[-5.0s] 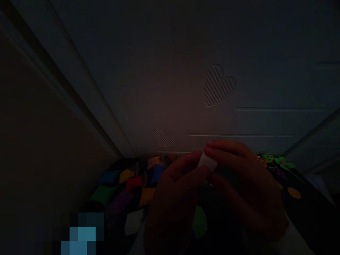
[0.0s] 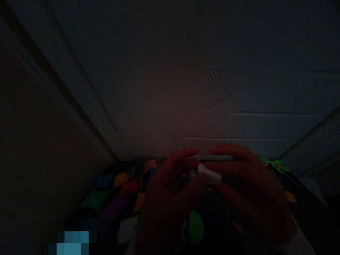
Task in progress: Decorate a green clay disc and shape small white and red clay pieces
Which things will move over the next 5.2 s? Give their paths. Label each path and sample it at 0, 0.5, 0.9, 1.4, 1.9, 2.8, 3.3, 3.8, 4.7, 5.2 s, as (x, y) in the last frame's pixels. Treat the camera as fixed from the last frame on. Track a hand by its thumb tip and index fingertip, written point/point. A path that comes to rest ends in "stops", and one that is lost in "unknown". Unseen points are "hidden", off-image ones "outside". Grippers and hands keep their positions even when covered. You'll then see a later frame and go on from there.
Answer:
small white clay piece: (209, 175) (210, 175) (210, 178) (214, 180) (214, 178) (228, 183) (212, 174) (209, 175) (216, 169) (208, 165)
left hand: (207, 171)/(197, 154) (207, 172)/(198, 154) (207, 172)/(198, 153) (211, 175)/(199, 152) (211, 175)/(199, 150) (212, 176)/(216, 159) (209, 176)/(202, 153) (207, 174)/(198, 153) (202, 162)/(212, 163) unknown
right hand: (210, 179)/(207, 168) (211, 179)/(205, 168) (211, 178)/(203, 167) (211, 177)/(201, 168) (210, 179)/(204, 165) (214, 192)/(212, 173) (210, 184)/(209, 164) (210, 181)/(206, 169) (211, 178)/(208, 165) (216, 174)/(213, 151)

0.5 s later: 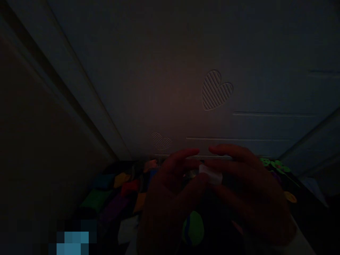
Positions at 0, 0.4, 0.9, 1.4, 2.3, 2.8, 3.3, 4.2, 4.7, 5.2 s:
small white clay piece: (210, 174) (211, 178) (215, 180) (215, 178) (229, 182) (213, 174) (210, 174) (217, 169) (209, 165) (206, 168)
left hand: (208, 171)/(199, 153) (208, 172)/(199, 153) (212, 175)/(199, 151) (212, 174)/(199, 150) (213, 176)/(216, 158) (209, 175)/(203, 153) (207, 174)/(199, 152) (202, 162)/(213, 163) unknown
right hand: (211, 179)/(206, 167) (211, 178)/(204, 167) (212, 177)/(202, 167) (210, 179)/(204, 165) (214, 191)/(212, 172) (210, 183)/(210, 164) (210, 181)/(207, 168) (211, 178)/(208, 165) (217, 174)/(214, 150) (204, 181)/(203, 153)

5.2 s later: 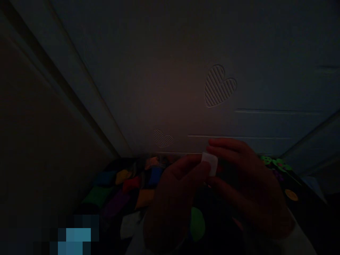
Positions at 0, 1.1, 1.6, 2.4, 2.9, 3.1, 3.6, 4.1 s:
small white clay piece: (209, 164) (211, 168) (209, 171) (224, 176) (221, 178) (209, 163) (206, 161) (187, 149)
left hand: (210, 159)/(217, 159) (216, 169)/(217, 167) (213, 165)/(216, 167) (215, 165)/(231, 174) (209, 164)/(230, 174) (203, 158)/(213, 158) (197, 160)/(208, 153) (178, 146)/(188, 145)
right hand: (207, 178)/(206, 150) (207, 179)/(204, 158) (207, 179)/(203, 156) (210, 198)/(208, 158) (208, 195)/(205, 159) (211, 184)/(221, 146) (219, 182)/(211, 151) outside

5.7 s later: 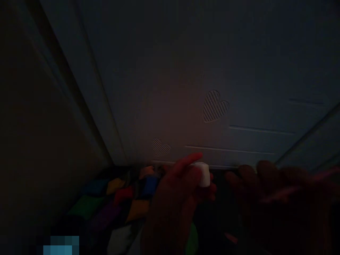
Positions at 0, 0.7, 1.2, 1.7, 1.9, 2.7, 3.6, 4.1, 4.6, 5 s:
small white clay piece: (201, 174) (205, 178) (206, 179) (206, 180) (207, 179) (205, 177) (203, 176) (203, 175) (202, 173) (205, 172)
thin pink sculpting tool: (300, 186) (251, 172) (253, 175) (251, 173) (252, 174) (260, 181) (257, 180) (259, 186) (254, 175) (259, 183)
left hand: (200, 167)/(200, 158) (204, 171)/(207, 169) (209, 172)/(214, 174) (206, 172)/(211, 169) (207, 173)/(211, 170) (208, 170)/(207, 169) (202, 167)/(205, 166) unknown
right hand: (320, 173)/(262, 187) (231, 168)/(234, 172) (229, 169)/(238, 174) (234, 165)/(240, 176) (230, 170)/(233, 179) (238, 182)/(243, 180) (237, 178)/(245, 177) (237, 183)/(243, 180) (237, 167)/(242, 174) (232, 179)/(239, 179)

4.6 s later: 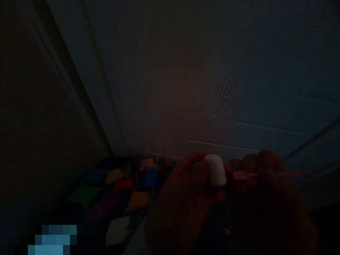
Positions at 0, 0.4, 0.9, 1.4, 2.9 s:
thin pink sculpting tool: (270, 175) (276, 184) (275, 187) (273, 187) (276, 182)
left hand: (214, 157)/(215, 160) (211, 159)/(213, 157) (212, 160)/(213, 158) (213, 159)/(211, 158) (216, 167)/(223, 164)
right hand: (259, 166)/(264, 174) (256, 179)/(263, 180) (257, 183)/(267, 181) (255, 182)/(263, 178) (261, 175)/(267, 173)

